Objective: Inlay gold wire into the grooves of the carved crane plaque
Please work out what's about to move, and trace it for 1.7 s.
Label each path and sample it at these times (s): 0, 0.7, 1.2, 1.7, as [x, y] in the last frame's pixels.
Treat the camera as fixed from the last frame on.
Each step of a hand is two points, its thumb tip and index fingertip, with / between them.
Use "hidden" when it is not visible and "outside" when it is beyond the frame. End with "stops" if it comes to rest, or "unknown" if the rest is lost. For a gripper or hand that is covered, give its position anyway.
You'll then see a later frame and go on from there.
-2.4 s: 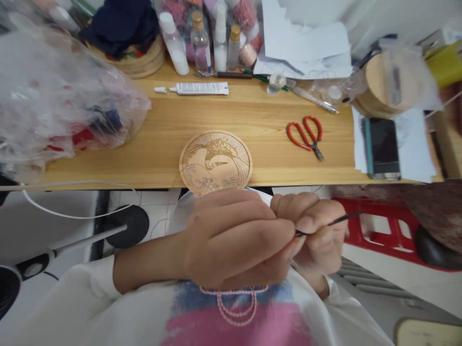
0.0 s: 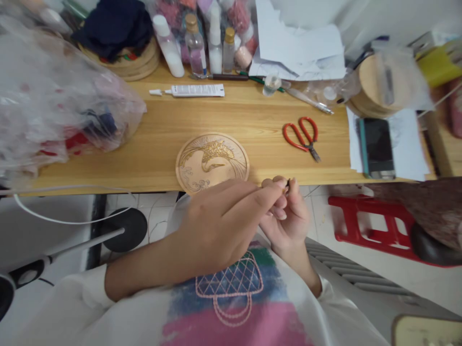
black tweezers: [287, 186] [284, 186] [274, 178] [271, 173]
thin gold wire: [283, 187] [281, 185] [226, 172] [212, 155]
left hand: [264, 202]/[292, 199] [256, 201]/[287, 190] [220, 178]/[231, 177] [207, 158]/[214, 158]
right hand: [293, 179]/[282, 188] [291, 174]/[280, 194] [274, 172]/[267, 180] [256, 172]/[253, 180]

